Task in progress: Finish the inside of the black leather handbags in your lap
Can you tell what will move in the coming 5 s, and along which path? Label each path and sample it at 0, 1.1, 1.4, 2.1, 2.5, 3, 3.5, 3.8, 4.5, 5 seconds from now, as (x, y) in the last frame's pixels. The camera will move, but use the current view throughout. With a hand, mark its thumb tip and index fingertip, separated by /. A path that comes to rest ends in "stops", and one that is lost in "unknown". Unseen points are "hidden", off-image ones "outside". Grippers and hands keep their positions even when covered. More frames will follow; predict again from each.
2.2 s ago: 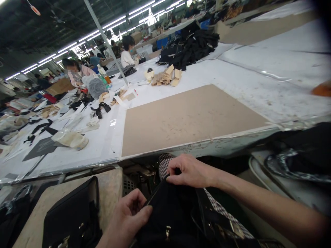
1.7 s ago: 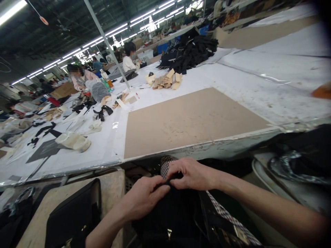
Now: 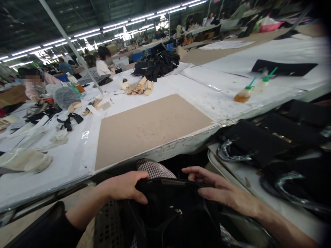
black leather handbag with black lining: (173, 215) (175, 209) (171, 209) (170, 213) (171, 211) (170, 207) (175, 200) (178, 200) (181, 208) (178, 210)
left hand: (147, 204)/(153, 189) (155, 187)/(160, 185) (152, 188)/(155, 190) (152, 187)/(157, 194) (162, 188)/(160, 192) (156, 188)/(156, 187) (150, 184)/(151, 186) (153, 187)/(150, 183) (157, 196)/(148, 185) (149, 190)/(150, 194)
right hand: (201, 189)/(185, 170) (189, 185)/(195, 190) (187, 180)/(183, 172) (179, 183)/(183, 192) (178, 181)/(182, 190) (168, 187)/(172, 188) (182, 185)/(164, 180) (163, 184)/(157, 183) (157, 188)/(158, 190) (154, 186)/(160, 191)

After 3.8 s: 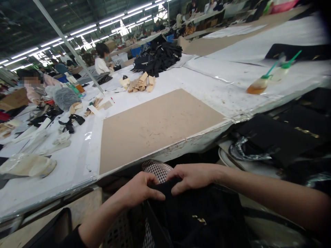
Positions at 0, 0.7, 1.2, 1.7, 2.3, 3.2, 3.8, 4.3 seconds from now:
black leather handbag with black lining: (197, 215) (202, 226) (199, 231) (200, 236) (200, 238) (201, 239) (204, 243) (207, 244)
left hand: (165, 199)/(160, 193) (170, 209)/(158, 195) (161, 204)/(162, 207) (158, 206)/(153, 211) (161, 210)/(160, 207) (159, 201)/(153, 210) (157, 197)/(152, 206) (159, 198)/(155, 209)
right hand: (177, 195)/(169, 193) (171, 202)/(171, 202) (166, 198)/(175, 205) (167, 201)/(176, 205) (178, 209)/(180, 212) (168, 202)/(177, 205) (167, 195)/(174, 202) (170, 196)/(169, 199)

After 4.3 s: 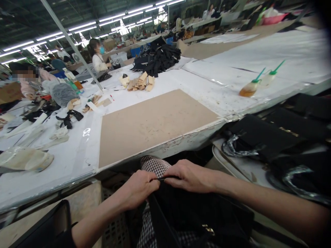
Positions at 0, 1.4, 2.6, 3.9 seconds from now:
black leather handbag with black lining: (201, 219) (196, 217) (198, 221) (203, 213)
left hand: (159, 184)/(155, 193) (161, 186)/(159, 180) (164, 185)/(163, 189) (167, 174)/(165, 186)
right hand: (169, 182)/(167, 185) (169, 181)/(166, 180) (170, 182)/(169, 181) (168, 187)/(174, 187)

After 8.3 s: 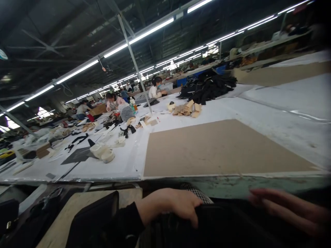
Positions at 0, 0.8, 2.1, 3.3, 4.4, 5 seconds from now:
black leather handbag with black lining: (217, 226) (244, 239) (218, 236) (230, 243) (224, 235) (215, 229)
left hand: (195, 228)/(198, 223) (201, 230)/(204, 209) (179, 232)/(171, 216) (181, 227)/(182, 227) (184, 223)/(183, 231) (183, 213)/(180, 217)
right hand: (259, 196)/(249, 186) (212, 213)/(216, 211) (218, 217)/(207, 218) (223, 234)/(227, 236) (209, 205)/(213, 210) (198, 198)/(200, 199)

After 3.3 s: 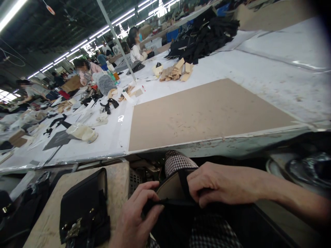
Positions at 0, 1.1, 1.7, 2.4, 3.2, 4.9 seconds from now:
black leather handbag with black lining: (207, 215) (201, 206) (193, 199) (190, 199) (198, 209) (211, 212)
left hand: (158, 204)/(159, 204) (162, 200)/(160, 207) (161, 190)/(160, 191) (162, 193)/(158, 189) (161, 198)/(161, 206) (185, 188)/(182, 190)
right hand: (200, 207)/(204, 208) (189, 178)/(193, 181) (179, 171)/(182, 170) (183, 175)/(169, 166) (182, 185)/(180, 189) (309, 241)/(263, 175)

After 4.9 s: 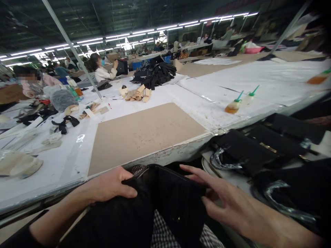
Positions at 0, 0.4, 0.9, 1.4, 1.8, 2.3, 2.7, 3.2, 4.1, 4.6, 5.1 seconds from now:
black leather handbag with black lining: (155, 210) (150, 208) (160, 207) (171, 205) (171, 201) (168, 205) (166, 207) (165, 209) (167, 205) (166, 210) (167, 211)
left hand: (136, 197)/(134, 200) (134, 200)/(138, 197) (131, 201)/(145, 188) (160, 188)/(157, 186) (161, 196)/(157, 196) (160, 196)/(156, 195) (161, 196)/(157, 195) (160, 197)/(156, 196) (160, 192)/(155, 192) (160, 196)/(156, 195) (158, 194)/(155, 194)
right hand: (199, 204)/(181, 169) (183, 190)/(171, 175) (189, 188)/(172, 179) (192, 189)/(180, 186) (189, 189)/(181, 176) (179, 186)/(177, 181) (176, 189)/(173, 188) (174, 189)/(168, 189) (173, 178)/(172, 180) (170, 179)/(169, 182) (175, 191)/(175, 198)

